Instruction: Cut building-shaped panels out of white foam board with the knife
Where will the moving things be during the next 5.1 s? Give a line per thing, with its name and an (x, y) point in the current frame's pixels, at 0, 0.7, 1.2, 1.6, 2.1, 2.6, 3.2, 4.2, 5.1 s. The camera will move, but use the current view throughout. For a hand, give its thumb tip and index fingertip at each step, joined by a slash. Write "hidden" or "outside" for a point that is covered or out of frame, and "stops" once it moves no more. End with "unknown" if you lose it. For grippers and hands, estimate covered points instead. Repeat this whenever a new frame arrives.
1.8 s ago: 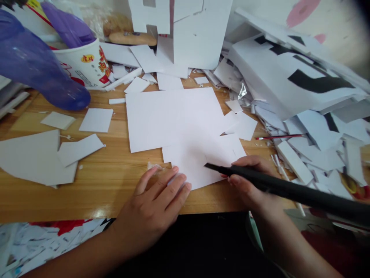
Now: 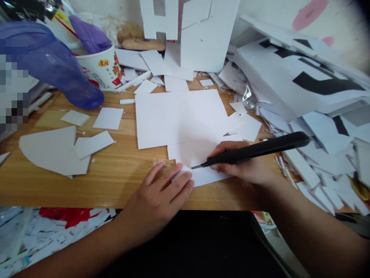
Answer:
black craft knife: (254, 150) (258, 154) (259, 153) (271, 147) (302, 142) (254, 200) (240, 215) (215, 225) (218, 236)
right hand: (212, 167)/(211, 163) (214, 171)/(211, 166) (219, 170)/(215, 165) (231, 165)/(227, 161) (246, 153)/(242, 146) (203, 166)/(208, 159) (198, 172)/(200, 165) (194, 181)/(193, 173) (195, 189)/(194, 179)

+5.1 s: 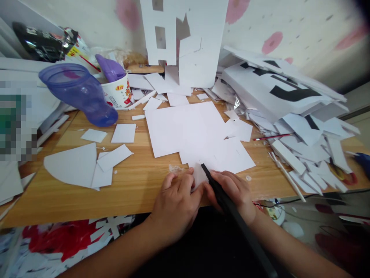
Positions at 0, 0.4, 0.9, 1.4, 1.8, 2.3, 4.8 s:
black craft knife: (237, 219) (241, 224) (269, 153) (241, 130) (246, 132) (253, 130) (279, 141)
left hand: (197, 194)/(202, 186) (198, 195)/(205, 182) (196, 195)/(205, 184) (196, 194)/(205, 177) (197, 193)/(206, 176) (196, 194)/(206, 176) (216, 212)/(223, 186)
right hand: (210, 185)/(209, 175) (213, 189)/(211, 181) (228, 158)/(231, 149) (216, 153)/(213, 148) (216, 153)/(212, 150) (222, 151)/(220, 148) (245, 155)/(240, 150)

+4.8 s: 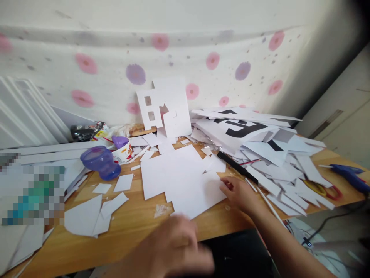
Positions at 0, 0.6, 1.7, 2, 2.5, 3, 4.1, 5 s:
large notched white foam board panel: (180, 179) (176, 179) (188, 160) (193, 168) (193, 170) (192, 169) (195, 169) (196, 169)
left hand: (190, 243)/(193, 217) (190, 214)/(194, 191) (158, 158)/(156, 153) (159, 157)/(159, 154) (160, 163)/(160, 158) (160, 163)/(160, 157) (150, 155)/(159, 158) (153, 155)/(159, 160)
right hand: (221, 186)/(220, 182) (219, 184)/(214, 179) (186, 169)/(180, 165) (169, 156)/(163, 141) (163, 159)/(152, 144) (165, 161)/(154, 146) stops

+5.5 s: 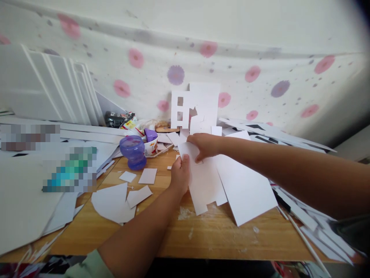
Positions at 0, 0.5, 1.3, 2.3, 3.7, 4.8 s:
large notched white foam board panel: (224, 176) (224, 175) (224, 174) (214, 166) (225, 156) (236, 155)
right hand: (197, 162)/(188, 145) (197, 162)/(188, 145) (197, 157)/(192, 146) (201, 142)/(196, 135) (198, 164)/(195, 149) (206, 168)/(208, 158)

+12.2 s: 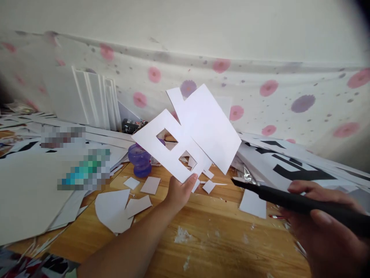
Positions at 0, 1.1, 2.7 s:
black craft knife: hidden (265, 200) (253, 193)
large notched white foam board panel: (191, 133) (205, 134) (217, 132)
left hand: (198, 174)/(198, 185) (203, 180)/(201, 192) (207, 184)/(204, 193)

